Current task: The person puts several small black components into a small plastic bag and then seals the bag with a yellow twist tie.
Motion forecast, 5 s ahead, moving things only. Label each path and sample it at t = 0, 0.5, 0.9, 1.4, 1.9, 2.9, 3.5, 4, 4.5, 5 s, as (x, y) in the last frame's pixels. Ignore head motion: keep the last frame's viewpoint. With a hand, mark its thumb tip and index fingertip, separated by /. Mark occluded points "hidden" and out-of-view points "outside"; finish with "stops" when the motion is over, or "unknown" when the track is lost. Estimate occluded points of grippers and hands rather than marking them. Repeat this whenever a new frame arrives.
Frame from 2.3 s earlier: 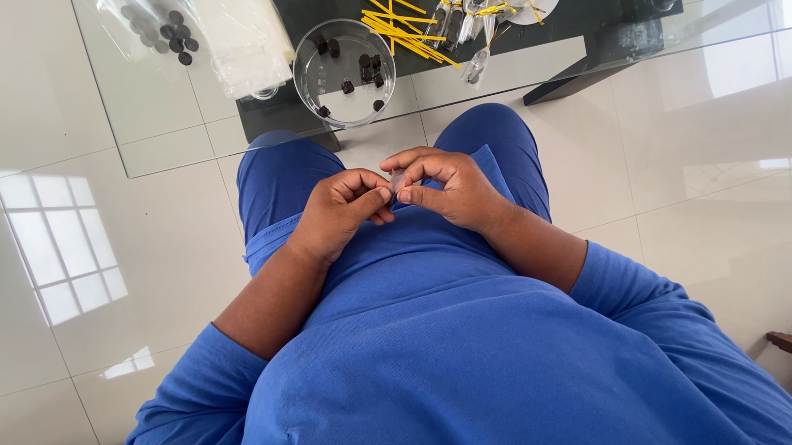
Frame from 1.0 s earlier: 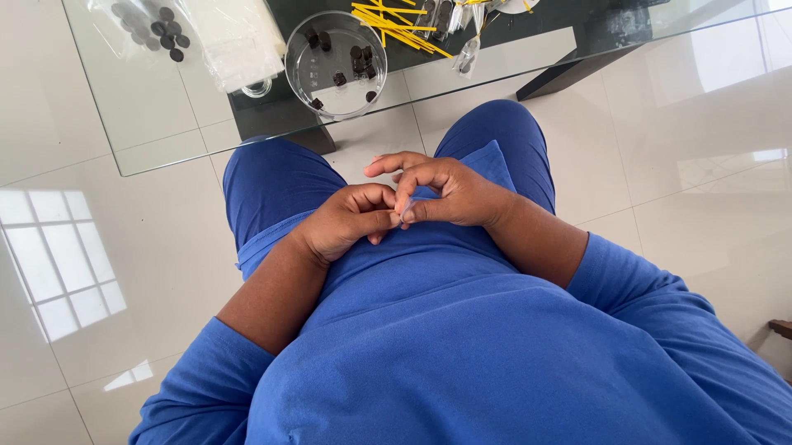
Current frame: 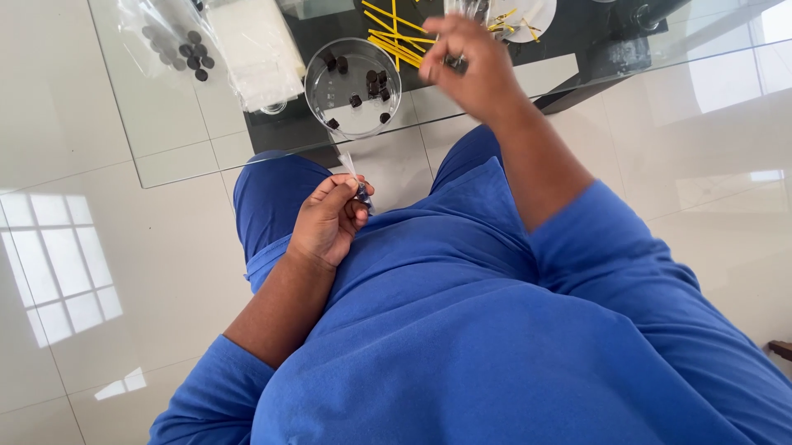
small clear plastic bag of black components: (359, 185) (381, 198) (382, 204) (380, 197) (376, 198) (383, 211) (380, 182) (382, 219) (385, 189) (385, 177)
yellow twist tie: hidden (363, 200) (364, 204) (362, 190) (366, 197) (391, 208) (392, 188) (381, 199) (396, 192) (393, 191)
left hand: (356, 182)/(357, 182) (381, 196)/(376, 194) (383, 203)/(380, 199) (375, 196)/(377, 203) (375, 201)/(374, 199) (390, 216)/(377, 173) (379, 207)/(388, 213) (369, 190)/(381, 187) (351, 174)/(383, 167) (388, 210)/(395, 199)
right hand: (427, 66)/(430, 70) (383, 202)/(395, 198) (383, 208)/(392, 203) (385, 200)/(392, 201) (384, 199)/(391, 201) (387, 212)/(393, 210) (396, 181)/(396, 187) (380, 202)/(385, 205) (393, 184)/(400, 191) (395, 181)/(396, 191)

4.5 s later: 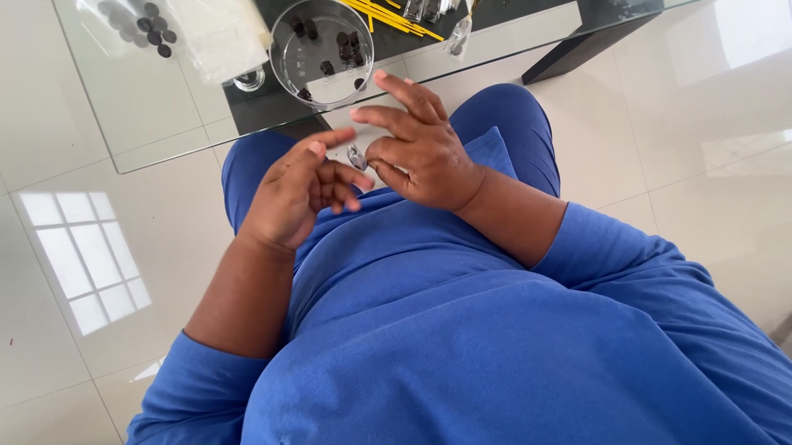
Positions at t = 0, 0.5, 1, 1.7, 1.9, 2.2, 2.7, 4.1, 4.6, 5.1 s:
small clear plastic bag of black components: (358, 158) (356, 146) (384, 146) hidden hidden hidden hidden hidden hidden hidden
small clear plastic bag with three black discs: (155, 37) (155, 37) (155, 37) (155, 37) (155, 37) (155, 37) (155, 37) (156, 47) (146, 81) (364, 151)
left hand: (318, 143)/(356, 135) (361, 180)/(369, 169) (365, 193)/(379, 169) (340, 194)/(343, 172) (340, 197)/(342, 175) (346, 196)/(349, 174) (335, 205)/(339, 183) (167, 63)/(117, 45) (153, 93)/(137, 93) (339, 163)/(327, 106)

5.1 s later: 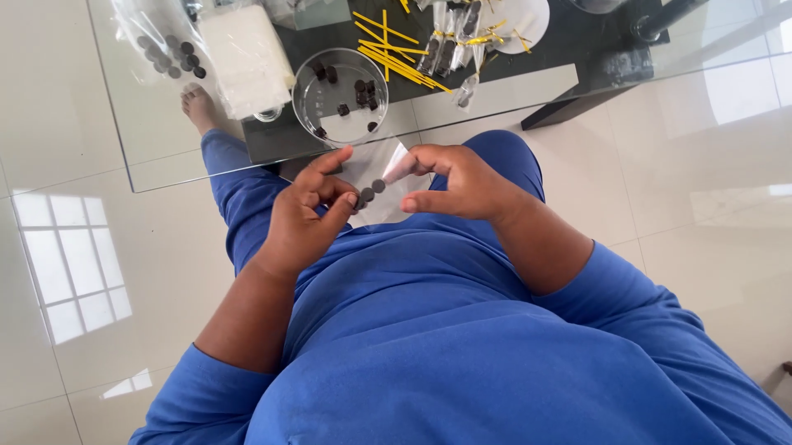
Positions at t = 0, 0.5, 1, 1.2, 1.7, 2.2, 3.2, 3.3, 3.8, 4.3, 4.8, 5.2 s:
small clear plastic bag with three black discs: (375, 190) (386, 199) (383, 204) stops
left hand: (349, 199)/(344, 148) (378, 212)/(374, 215) (382, 214)/(381, 216) (381, 212)/(381, 217) (381, 211)/(386, 217) (379, 208)/(381, 230) (377, 212)/(382, 205) (377, 212)/(378, 191) (370, 210)/(370, 188) (369, 209)/(370, 194) (373, 216)/(368, 185) (373, 214)/(372, 206)
right hand: (397, 206)/(389, 175) (392, 207)/(396, 196) (387, 203)/(394, 207) (386, 201)/(393, 208) (388, 202)/(395, 204) (388, 201)/(403, 207) (389, 200)/(395, 198) (387, 205)/(393, 203) (389, 201)/(378, 186) stops

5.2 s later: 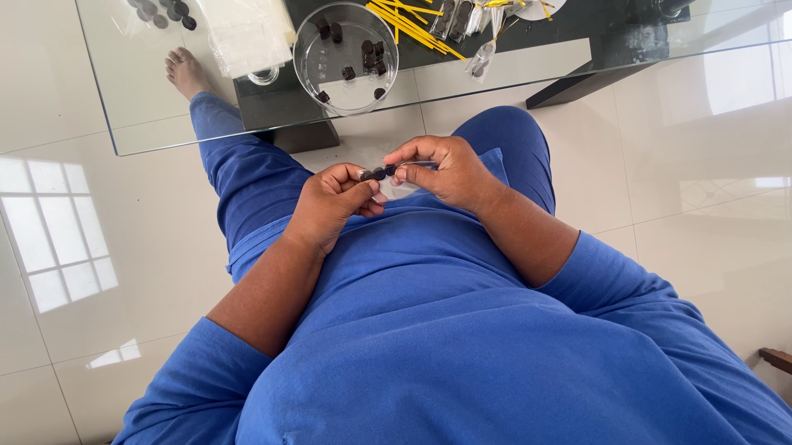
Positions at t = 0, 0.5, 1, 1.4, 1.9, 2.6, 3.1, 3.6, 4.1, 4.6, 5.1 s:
small clear plastic bag with three black discs: (386, 177) (387, 175) (386, 176) (381, 174) (377, 176) (384, 178) (377, 181) (388, 160) (393, 162) (390, 168) (387, 179)
left hand: (378, 188)/(377, 179) (381, 183)/(377, 190) (370, 184)/(370, 156) (366, 180)/(366, 165) (366, 183)/(365, 166) (375, 193)/(374, 169) (367, 181)/(369, 173) (368, 179)/(365, 157) (379, 192)/(381, 171) (380, 187)/(373, 155) (381, 185)/(384, 175)
right hand: (395, 173)/(386, 160) (394, 177)/(391, 163) (391, 176)/(394, 172) (393, 179)/(385, 166) (397, 175)/(383, 171) (396, 180)/(386, 172) (395, 170)/(381, 175) (388, 177)/(376, 141) (386, 166)/(380, 154) (386, 168)/(385, 161) (381, 183)/(390, 178)

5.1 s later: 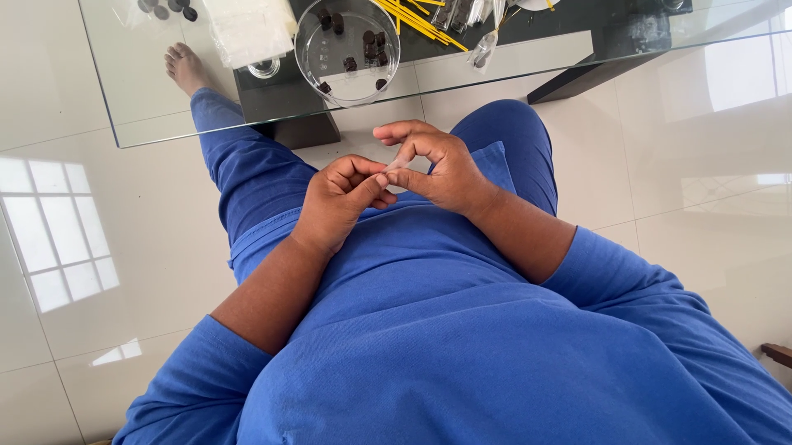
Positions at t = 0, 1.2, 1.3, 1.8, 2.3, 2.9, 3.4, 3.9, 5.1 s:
small clear plastic bag with three black discs: (390, 171) (392, 178) (393, 177) (383, 181) (382, 190) (376, 186) (376, 178) (387, 176) (393, 197)
yellow twist tie: hidden hidden hidden hidden hidden (439, 29) (380, 173) (371, 185) (375, 187)
left hand: (384, 177)/(386, 168) (388, 190)/(397, 181) (387, 188)/(396, 178) (377, 178)/(385, 183) (381, 192)/(390, 195) (376, 188)/(385, 181) (373, 177)/(372, 175) (388, 195)/(387, 181) (388, 203)/(386, 178)
right hand: (383, 175)/(392, 170) (386, 178)/(394, 174) (388, 176)/(396, 174) (380, 175)/(391, 174) (429, 3)/outside (420, 30)/(423, 37) (390, 174)/(398, 172) (382, 187)/(391, 184) (384, 193)/(364, 172)

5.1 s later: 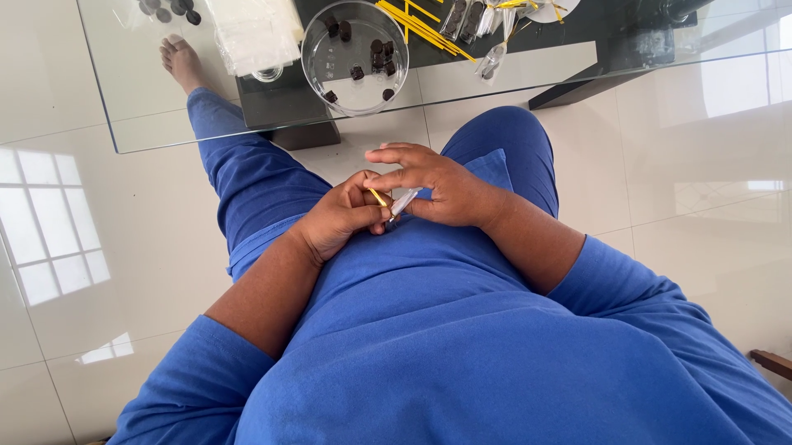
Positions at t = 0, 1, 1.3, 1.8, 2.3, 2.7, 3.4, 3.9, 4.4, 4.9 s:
small clear plastic bag with three black discs: (397, 209) (389, 174) (381, 171) (390, 174) (382, 180) (402, 204) (386, 178) (393, 175) (378, 167) (414, 115)
yellow twist tie: (380, 199) (403, 177) (388, 187) (396, 178) (400, 182) (401, 185) (396, 183) (398, 171) (384, 188) (419, 129)
left hand: (392, 215)/(390, 188) (376, 180)/(370, 168) (395, 197)/(389, 195) (362, 158)/(361, 165) (361, 170)/(397, 168) (400, 205)/(404, 187) (369, 176)/(374, 134) (383, 180)/(406, 184) (390, 201)/(398, 177) (380, 193)/(365, 136)
right hand: (389, 206)/(370, 184) (399, 175)/(401, 179) (393, 178)/(393, 183) (399, 181)/(398, 182) (402, 171)/(402, 178) (402, 171)/(404, 177) (392, 183)/(395, 184) (401, 164)/(400, 168) (387, 188)/(391, 190) (422, 133)/(426, 140)

